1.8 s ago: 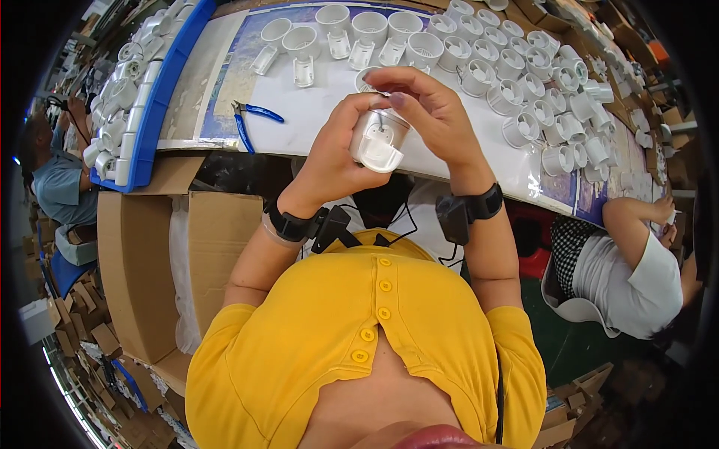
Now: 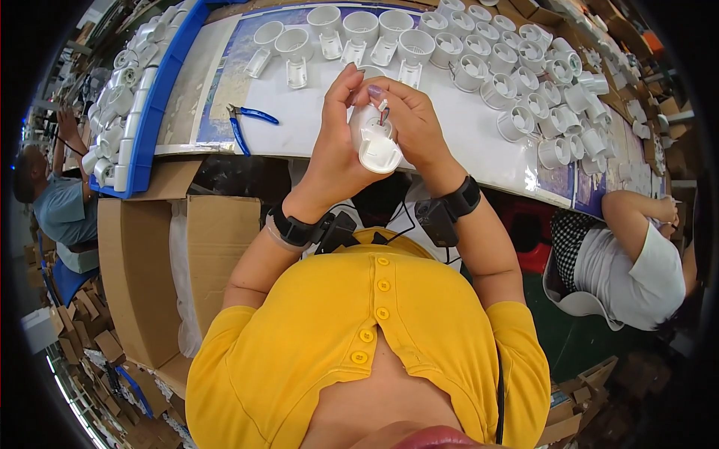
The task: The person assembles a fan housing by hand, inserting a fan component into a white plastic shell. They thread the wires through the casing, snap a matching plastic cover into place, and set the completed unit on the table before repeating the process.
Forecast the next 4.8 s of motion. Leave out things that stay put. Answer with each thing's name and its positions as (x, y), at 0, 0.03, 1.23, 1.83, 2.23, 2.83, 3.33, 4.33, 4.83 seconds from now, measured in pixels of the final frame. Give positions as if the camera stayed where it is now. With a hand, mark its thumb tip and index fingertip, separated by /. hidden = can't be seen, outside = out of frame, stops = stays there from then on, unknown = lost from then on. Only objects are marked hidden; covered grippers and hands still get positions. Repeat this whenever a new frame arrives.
assembled white fan housing: (374, 135) (374, 135) (374, 92) (354, 84) (347, 90) (326, 85) (325, 60) (342, 105) (371, 76)
left hand: (388, 146)/(357, 74) (387, 147)/(357, 74) (340, 81)/(345, 55) (378, 105)/(334, 52) (360, 115)/(314, 56) (279, 75)/(302, 59) (269, 79)/(280, 41) (381, 105)/(331, 62) (365, 152)/(362, 94)
right hand: (376, 93)/(357, 104) (375, 93)/(358, 104) (402, 65)/(379, 56) (423, 47)/(396, 35) (344, 87)/(343, 46) (352, 55)/(328, 42) (327, 78)/(350, 21) (367, 77)/(365, 70) (371, 78)/(374, 35)

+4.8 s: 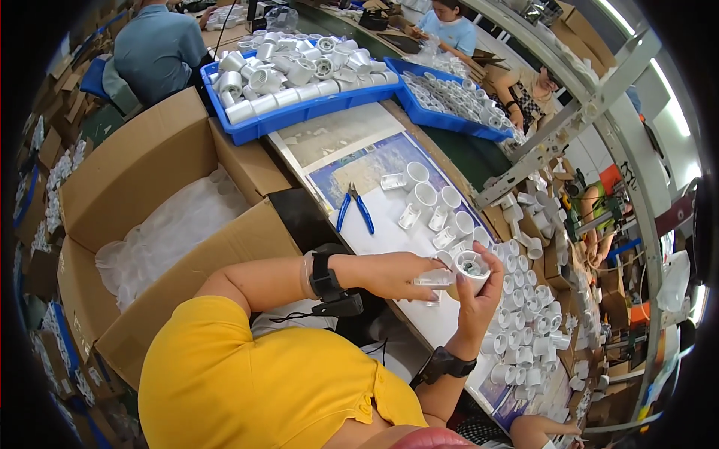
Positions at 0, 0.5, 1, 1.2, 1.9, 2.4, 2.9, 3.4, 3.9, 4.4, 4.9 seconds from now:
assembled white fan housing: (465, 271) (324, 27) (304, 37) (306, 39) hidden hidden hidden hidden hidden hidden hidden
white foam packing sheet: (169, 233) (169, 233) (169, 233) (169, 233) (169, 233) (178, 244) (188, 204) (278, 245) (363, 312) hidden hidden
left hand: (428, 305)/(445, 272) (329, 46)/(322, 53) (306, 45)/(296, 46) (306, 45)/(296, 46) (161, 147)/(161, 142) (139, 259)/(129, 245) (145, 197)/(147, 194) (218, 215)/(246, 198) (364, 301)/(374, 296) (322, 215)/(328, 209) (338, 230)/(339, 223)
right hand: (467, 273)/(484, 252) (504, 300)/(504, 288) (501, 315)/(497, 311) (497, 313)/(493, 310) (503, 371)/(509, 353) (439, 398)/(494, 412) (397, 234)/(414, 193) (300, 257)/(305, 216) (366, 341)/(376, 319) (388, 362)/(388, 346) (400, 357)/(399, 347)

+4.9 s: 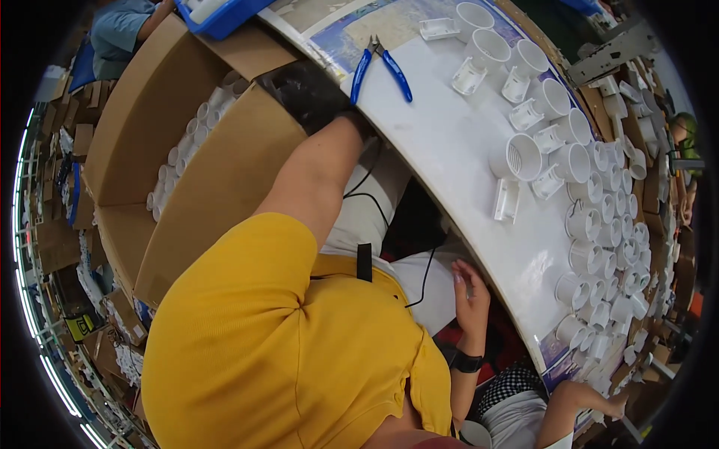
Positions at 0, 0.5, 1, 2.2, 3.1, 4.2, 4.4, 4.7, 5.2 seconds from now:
white plastic fan shell with grille: (518, 161) (518, 161) (519, 163) (480, 149) (526, 163) (500, 139) (515, 159) (519, 160) (526, 170)
round white fan component with wires: hidden hidden hidden (638, 265) (515, 231) (523, 241) (538, 247) (544, 236) (543, 225)
left hand: (389, 105)/(391, 96) (393, 180)/(402, 170) (430, 173)/(443, 162) (454, 168)/(479, 144) (518, 202)/(524, 187) (497, 169)/(497, 138) (502, 174)/(509, 134) (506, 169)/(515, 124) (506, 176)/(526, 126)
right hand: (457, 279)/(459, 264) (456, 299)/(457, 286) (491, 198)/(524, 189) (640, 287)/(634, 262) (511, 237)/(536, 201) (528, 217)/(531, 211) (531, 221)/(538, 213) (530, 215)/(538, 205) (531, 210)/(536, 200)

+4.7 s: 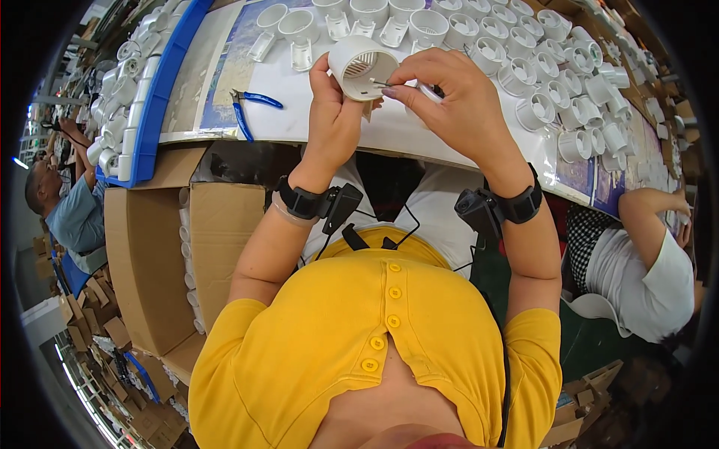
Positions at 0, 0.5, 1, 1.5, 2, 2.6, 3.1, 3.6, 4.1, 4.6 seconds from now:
white plastic fan shell with grille: (363, 70) (374, 70) (377, 70) (373, 70) (368, 68) (373, 78) (369, 77) (374, 80) (359, 61) (365, 75)
round white fan component with wires: (431, 93) (422, 88) (423, 89) (417, 103) (399, 111) (390, 117) (389, 119) (391, 119) (412, 95) (392, 67)
left hand: (362, 84)/(340, 53) (367, 88)/(348, 46) (366, 96)/(343, 47) (368, 100)/(343, 45) (361, 97)/(336, 40) (368, 105)/(348, 52) (364, 104)/(352, 54) (361, 100)/(358, 59) (357, 87)/(336, 42) (361, 94)/(357, 56)
right hand: (403, 92)/(400, 81) (401, 89)/(395, 79) (398, 91)/(394, 81) (393, 95)/(387, 85) (399, 85)/(387, 74) (391, 95)/(383, 89) (387, 97)/(382, 92) (391, 118)/(379, 99) (410, 113)/(404, 71) (411, 85)/(365, 45)

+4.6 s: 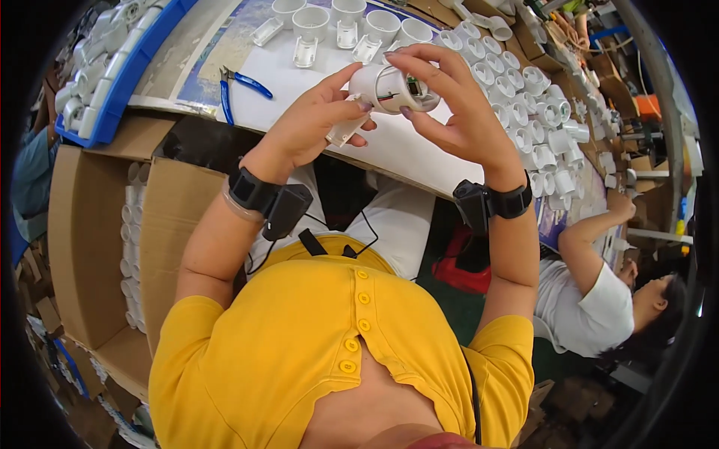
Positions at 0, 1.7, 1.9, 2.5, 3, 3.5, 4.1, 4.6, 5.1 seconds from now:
white plastic fan shell with grille: (368, 88) (378, 108) (383, 105) (390, 109) (393, 132) (382, 128) (382, 131) (369, 112) (365, 112)
round white fan component with wires: (407, 90) (413, 102) (414, 98) (418, 104) (419, 117) (400, 104) (400, 106) (378, 85) (373, 86)
left hand: (365, 105)/(362, 68) (371, 115)/(365, 104) (369, 116)/(364, 104) (372, 122)/(367, 111) (379, 75)/(409, 100) (375, 80)/(405, 98) (369, 79)/(406, 101) (362, 79)/(368, 70) (363, 84)/(367, 70)
right hand: (415, 109)/(394, 63) (410, 122)/(393, 80) (421, 118)/(405, 77) (415, 131)/(401, 80) (421, 150)/(394, 95) (414, 111)/(381, 82) (419, 109)/(376, 86) (402, 117)/(399, 111) (392, 109)/(388, 124)

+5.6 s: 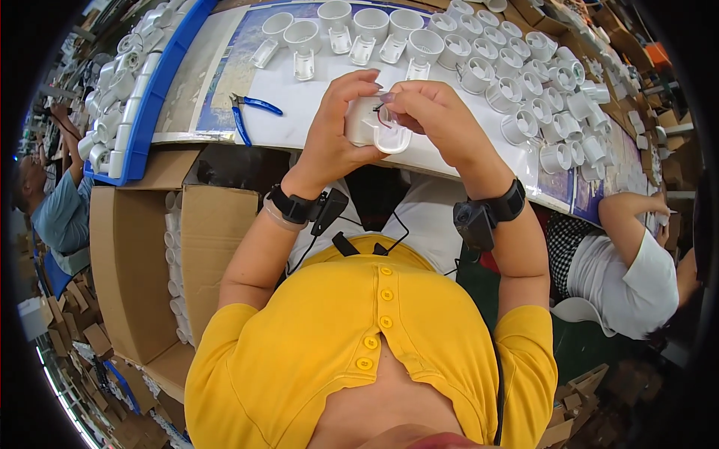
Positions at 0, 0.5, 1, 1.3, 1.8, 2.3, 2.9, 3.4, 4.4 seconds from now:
left hand: (391, 146)/(374, 83) (387, 149)/(387, 102) (376, 145)/(385, 101) (376, 147)/(381, 100) (379, 156)/(376, 99) (393, 159)/(373, 96) (407, 152)/(382, 97) (394, 146)/(375, 87) (402, 144)/(364, 82)
right hand: (390, 99)/(386, 115) (391, 82)/(388, 97) (400, 132)/(402, 119) (391, 122)/(393, 117) (397, 107)/(403, 101) (395, 111)/(381, 96) (380, 103)/(379, 100) (388, 89)/(383, 84) (400, 78)/(378, 77)

